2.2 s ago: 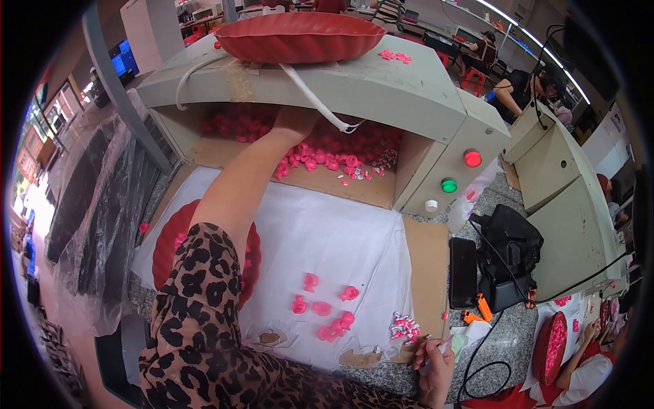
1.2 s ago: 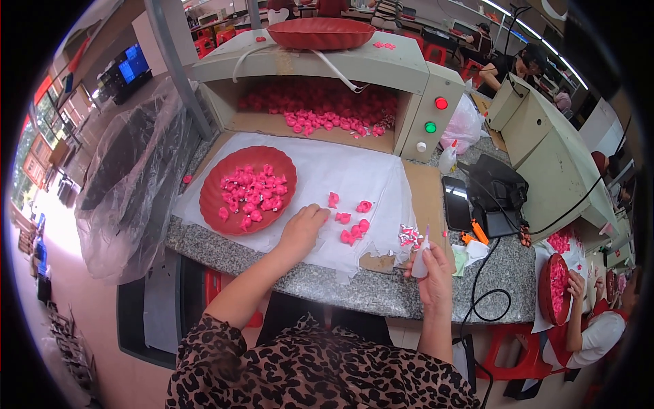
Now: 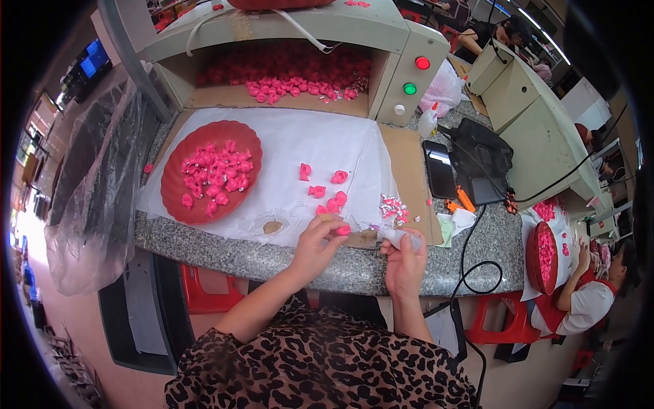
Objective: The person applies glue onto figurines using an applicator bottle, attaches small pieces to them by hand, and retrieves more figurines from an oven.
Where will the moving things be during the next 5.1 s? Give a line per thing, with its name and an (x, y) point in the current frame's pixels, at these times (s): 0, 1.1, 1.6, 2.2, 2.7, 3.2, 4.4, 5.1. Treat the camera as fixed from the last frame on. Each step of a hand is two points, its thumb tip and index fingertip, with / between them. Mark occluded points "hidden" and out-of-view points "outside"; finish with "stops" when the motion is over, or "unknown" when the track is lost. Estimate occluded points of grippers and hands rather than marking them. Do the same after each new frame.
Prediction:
translucent glue applicator bottle: (401, 238) (387, 254) (389, 254) (391, 252) (400, 244) (396, 243) (395, 246) (392, 250)
right hand: (407, 236)/(405, 230) (381, 253)/(389, 247) (381, 253)/(389, 247) (384, 250)/(390, 245) (398, 242)/(401, 238) (389, 242)/(394, 237) (387, 245)/(392, 240) (385, 249)/(390, 244)

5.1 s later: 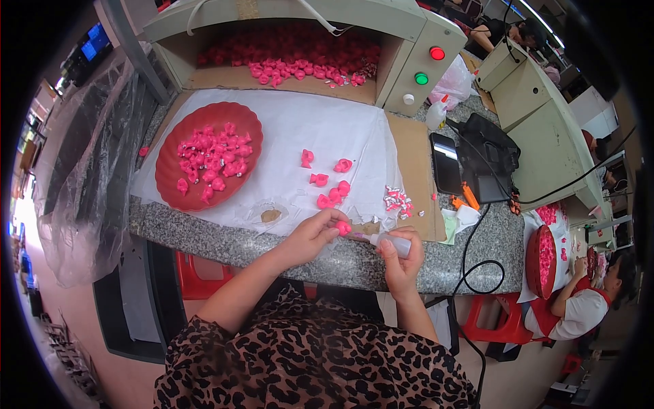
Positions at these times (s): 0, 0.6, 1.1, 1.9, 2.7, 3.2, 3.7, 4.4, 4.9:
translucent glue applicator bottle: (394, 244) (393, 246) (392, 246) (447, 223) (400, 240) (387, 246) (380, 246) stops
pink figurine: (343, 228) (342, 227) (340, 227) (352, 227) (354, 231) stops
tiny pink and silver piece: hidden hidden hidden hidden (379, 225) (363, 234) (362, 234) hidden hidden
left hand: (340, 234)/(346, 225) (341, 236)/(344, 224) (342, 239)/(339, 227) (353, 238)/(347, 229) (354, 238)/(359, 226) (357, 241)/(360, 229) (358, 241)/(361, 231) (365, 241)/(376, 236) (365, 235)/(372, 238)
right hand: (387, 243)/(393, 239) (387, 244)/(391, 239) (384, 242)/(388, 239) (437, 222)/(438, 216) (382, 232)/(380, 233) (370, 238)/(371, 238) stops

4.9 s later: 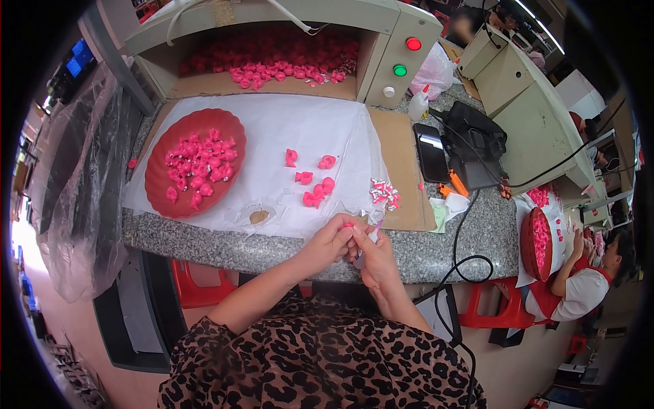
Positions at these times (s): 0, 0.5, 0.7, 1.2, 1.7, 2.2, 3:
translucent glue applicator bottle: (368, 243) (369, 242) (367, 241) (369, 251) (368, 252) (365, 247) (367, 221)
pink figurine: (347, 226) (349, 224) (346, 229) (333, 228) (251, 191) hidden hidden
pink figurine: (310, 199) (310, 199) (310, 199) (310, 199) (310, 199) (310, 200) (332, 216)
pink figurine: (319, 192) (319, 192) (319, 192) (319, 192) (319, 192) (319, 192) (363, 265)
left hand: (354, 230)/(361, 232) (355, 230)/(361, 231) (353, 233)/(356, 225) (326, 228)/(341, 232) (239, 197)/(260, 191) (311, 207)/(312, 190) (337, 228)/(336, 216)
right hand: (359, 229)/(355, 234) (361, 227)/(357, 234) (360, 224)/(354, 230) (368, 224)/(359, 233) (366, 226)/(359, 235) (372, 228)/(364, 232) (378, 216)/(372, 209)

